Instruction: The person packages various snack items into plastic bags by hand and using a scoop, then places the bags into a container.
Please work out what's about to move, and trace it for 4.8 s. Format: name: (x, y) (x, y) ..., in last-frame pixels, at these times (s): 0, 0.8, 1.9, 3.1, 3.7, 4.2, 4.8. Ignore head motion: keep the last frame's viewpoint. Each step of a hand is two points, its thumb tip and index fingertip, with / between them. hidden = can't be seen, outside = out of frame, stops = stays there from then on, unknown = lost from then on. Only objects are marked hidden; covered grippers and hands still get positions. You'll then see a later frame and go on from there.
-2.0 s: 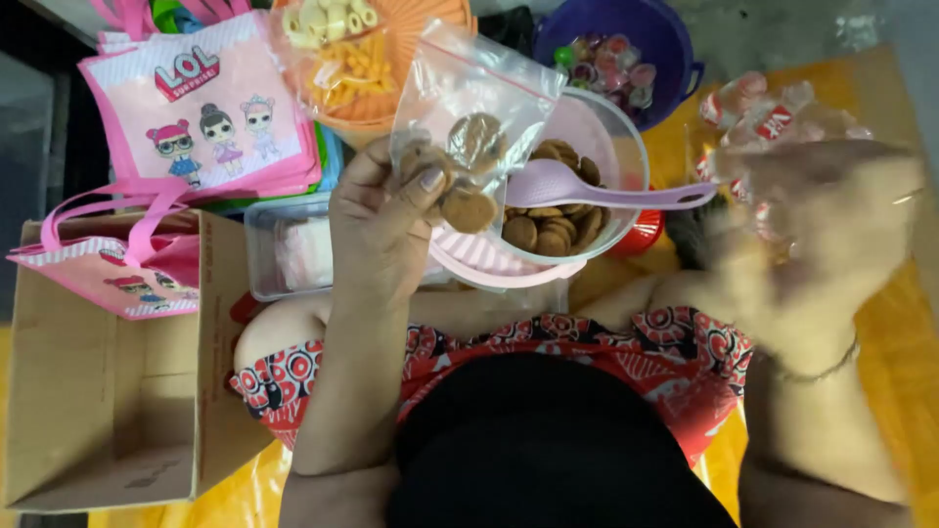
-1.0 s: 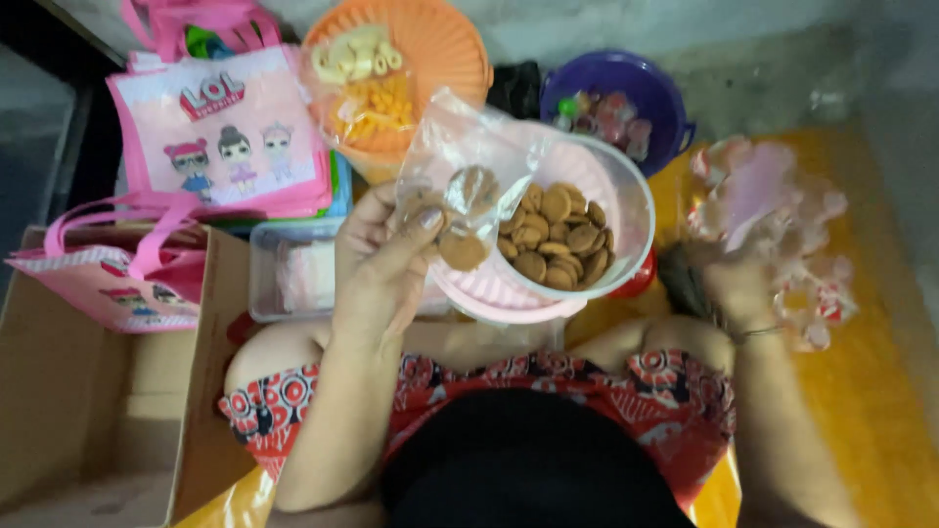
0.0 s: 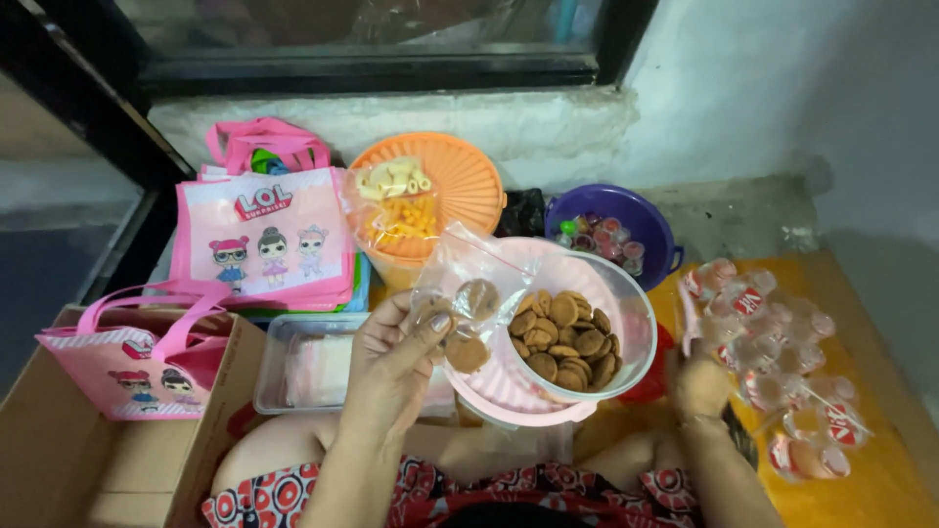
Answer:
clear zip bag of cookies: (467, 298) (443, 299) (501, 280) (504, 297) (497, 311) (506, 334) (520, 347)
pink plastic scoop: (688, 323) (658, 387) (608, 346) (737, 236) (783, 360) (737, 350) (643, 342)
clear round cookie container: (575, 331) (575, 331) (575, 331) (639, 342) (663, 360) (637, 349) hidden
red round lid: (650, 370) (528, 367) (544, 377) (647, 360) (700, 360) (672, 344) (622, 364)
left hand: (444, 320)/(435, 300) (415, 331)/(407, 303) (463, 315)/(459, 281) (463, 339)/(453, 300) (461, 341)/(449, 311) (475, 355)/(463, 324) (481, 370)/(474, 339)
right hand: (678, 352)/(689, 357) (623, 356)/(616, 331) (593, 394)/(581, 326) (733, 309)/(724, 300) (722, 367)/(734, 372) (689, 348)/(692, 368) (660, 387)/(655, 354)

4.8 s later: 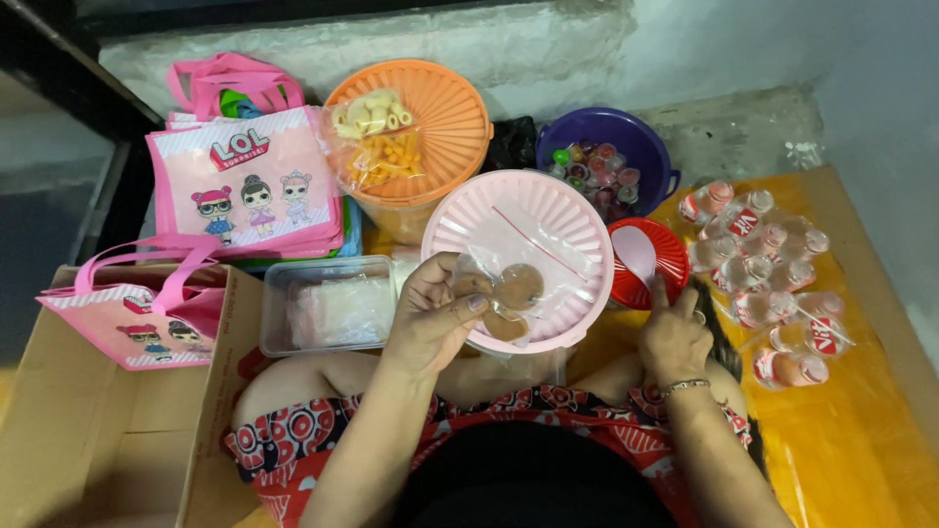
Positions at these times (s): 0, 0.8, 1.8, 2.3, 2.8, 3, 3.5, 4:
clear zip bag of cookies: (516, 276) (526, 277) (540, 303) (541, 303) (553, 315) (556, 317) (552, 325) (558, 331)
pink plastic scoop: (644, 265) hidden (622, 284) stops
left hand: (478, 301)/(469, 271) (516, 318)/(503, 258) (522, 322)/(509, 287) (524, 324)/(513, 286) (527, 337)/(519, 303) (527, 341)/(522, 304) (519, 354)/(517, 314) (515, 362)/(520, 323)
right hand: (660, 311)/(656, 279) (564, 246)/(563, 236) (565, 298)/(561, 275) (563, 292)/(562, 271) (591, 288)/(593, 289) (593, 292)/(602, 295) (605, 303)/(598, 275) (599, 292)/(594, 274)

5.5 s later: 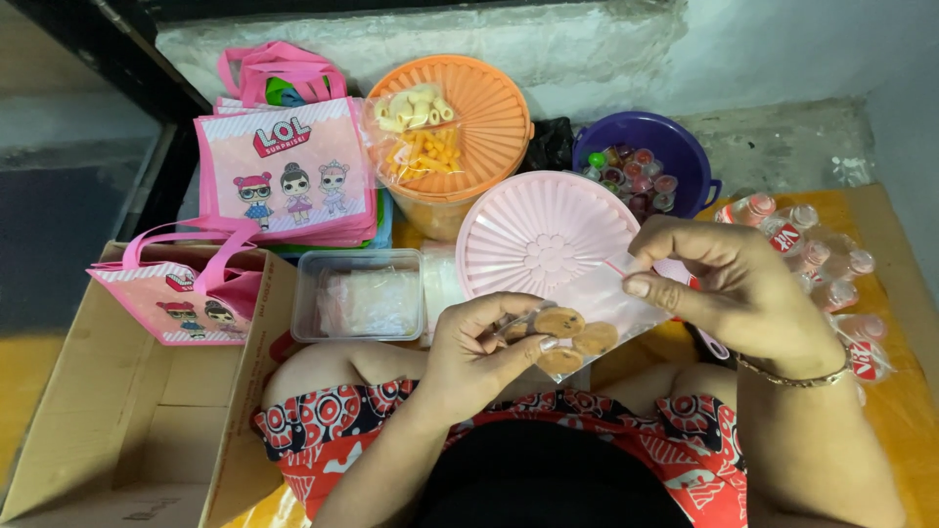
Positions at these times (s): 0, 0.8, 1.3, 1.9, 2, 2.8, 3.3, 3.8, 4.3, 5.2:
clear zip bag of cookies: (584, 320) (585, 311) (577, 300) (575, 290) (574, 287) (560, 306) (545, 295) (481, 253) (466, 188) (456, 134)
left hand: (543, 349)/(545, 311) (538, 347)/(540, 305) (536, 337)/(532, 298) (532, 331)/(527, 292) (533, 331)/(529, 291) (519, 335)/(520, 303) (514, 324)/(505, 277) (490, 274)/(476, 258) (439, 182)/(438, 183) (428, 142)/(393, 133)
right hand: (637, 293)/(639, 272) (638, 286)/(642, 278) (644, 278)/(645, 274) (647, 273)/(656, 285) (648, 272)/(657, 287) (585, 254)/(579, 256) (566, 247)/(569, 249) (529, 278)/(516, 258) (505, 190)/(502, 179) (485, 123)/(490, 117)

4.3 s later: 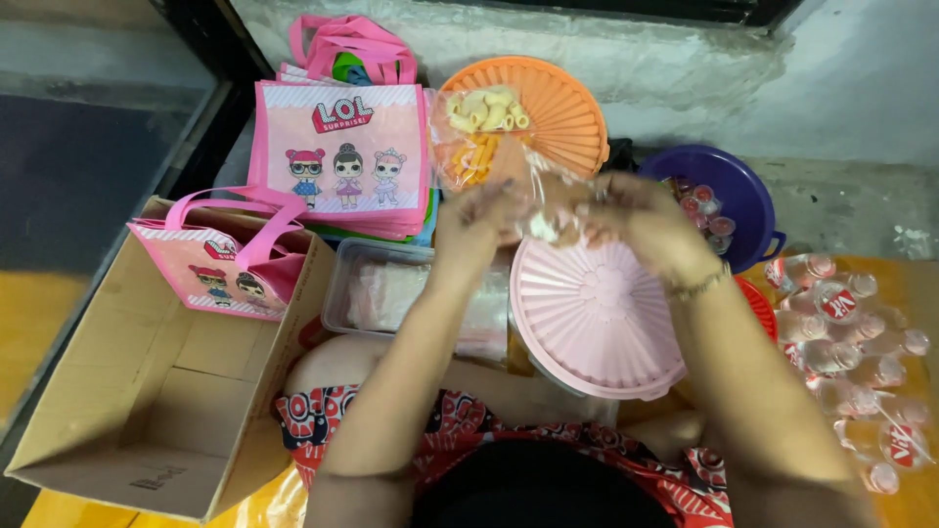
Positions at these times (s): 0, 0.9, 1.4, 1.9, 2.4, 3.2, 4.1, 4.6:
clear zip bag of cookies: (540, 198) (530, 136) (533, 146) stops
left hand: (517, 189)/(513, 188) (502, 141)/(467, 125) (391, 259)/(383, 252) (406, 312)/(391, 294) (424, 295)/(417, 277) (496, 349)/(489, 340) (490, 335)/(488, 330) (506, 343)/(489, 316)
right hand: (584, 209)/(580, 194) (563, 129)/(566, 123) (667, 302)/(656, 267) (593, 462)/(577, 454) (573, 425)/(569, 418) (577, 408)/(577, 421) (572, 407)/(569, 406) (574, 403)/(573, 407)

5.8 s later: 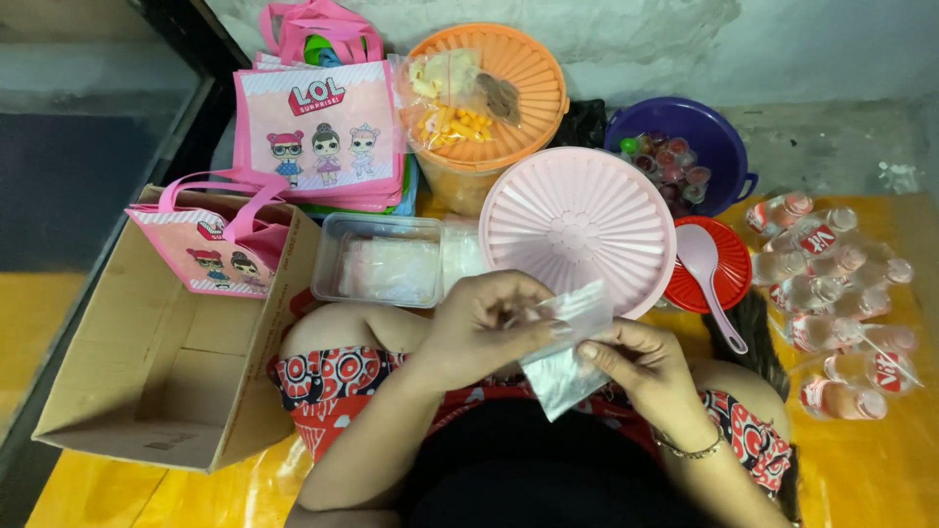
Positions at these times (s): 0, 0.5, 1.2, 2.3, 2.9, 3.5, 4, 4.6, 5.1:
empty clear zip bag: (566, 349) (579, 343) (573, 326) (585, 292) (586, 318) (582, 327) (581, 310) (580, 308) (571, 296)
left hand: (551, 339)/(552, 311) (556, 351)/(544, 352) (565, 348)/(572, 318) (556, 311)/(563, 280) (602, 359)/(592, 268) (595, 348)/(580, 297) (597, 332)/(567, 297) (589, 319)/(580, 286) (583, 310)/(578, 283)
right hand: (586, 356)/(579, 346) (595, 366)/(591, 292) (575, 349)/(606, 352) (610, 316)/(617, 297) (617, 334)/(603, 310) (618, 359)/(577, 329) (577, 355)/(561, 340) (661, 335)/(658, 281) (726, 295)/(733, 276)

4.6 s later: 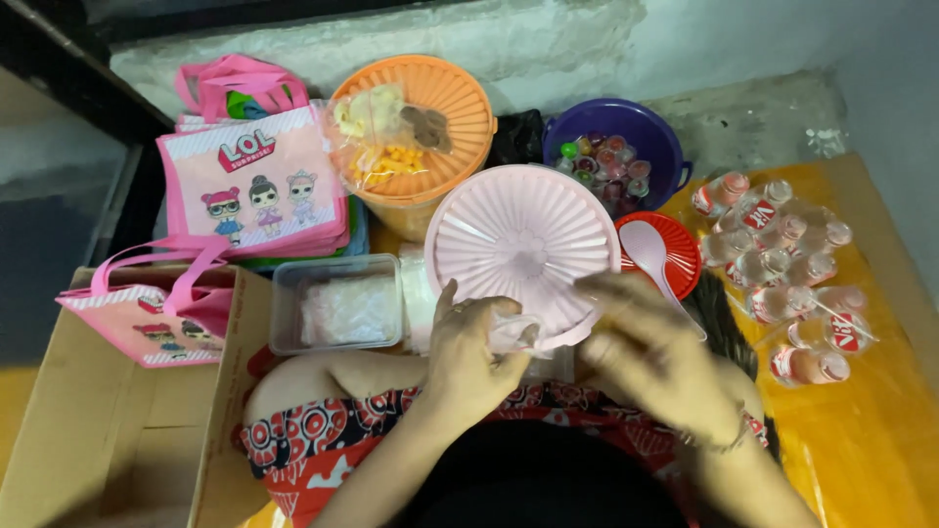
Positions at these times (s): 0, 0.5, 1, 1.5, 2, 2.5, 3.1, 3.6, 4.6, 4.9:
pink plastic scoop: (654, 267) (652, 255) (722, 152) (682, 146) (790, 90) (818, 196) (661, 201) (568, 216) (526, 236) (543, 223)
empty clear zip bag: (514, 333) (504, 323) (507, 321) (495, 320) (482, 321) (477, 348) (431, 377) (440, 367) (435, 349) (450, 330)
purple basket of jelly cups: (613, 157) (613, 157) (613, 157) (622, 154) (666, 105) (700, 109) (525, 245) (511, 257) stops
left hand: (525, 341)/(511, 311) (519, 333)/(510, 306) (525, 324)/(513, 303) (511, 322)/(499, 300) (498, 325)/(487, 299) (493, 349)/(477, 320) (457, 396)/(428, 343) (459, 391)/(434, 351) (463, 387)/(423, 344) (460, 361)/(428, 331)
right hand: (587, 352)/(577, 298) (667, 283)/(671, 264) (712, 170)/(725, 194) (685, 175)/(688, 183) (753, 121)/(749, 124) (836, 144)/(836, 143) (654, 222)/(654, 249) (602, 223)/(600, 209) (554, 229)/(546, 219) (580, 218)/(564, 204)

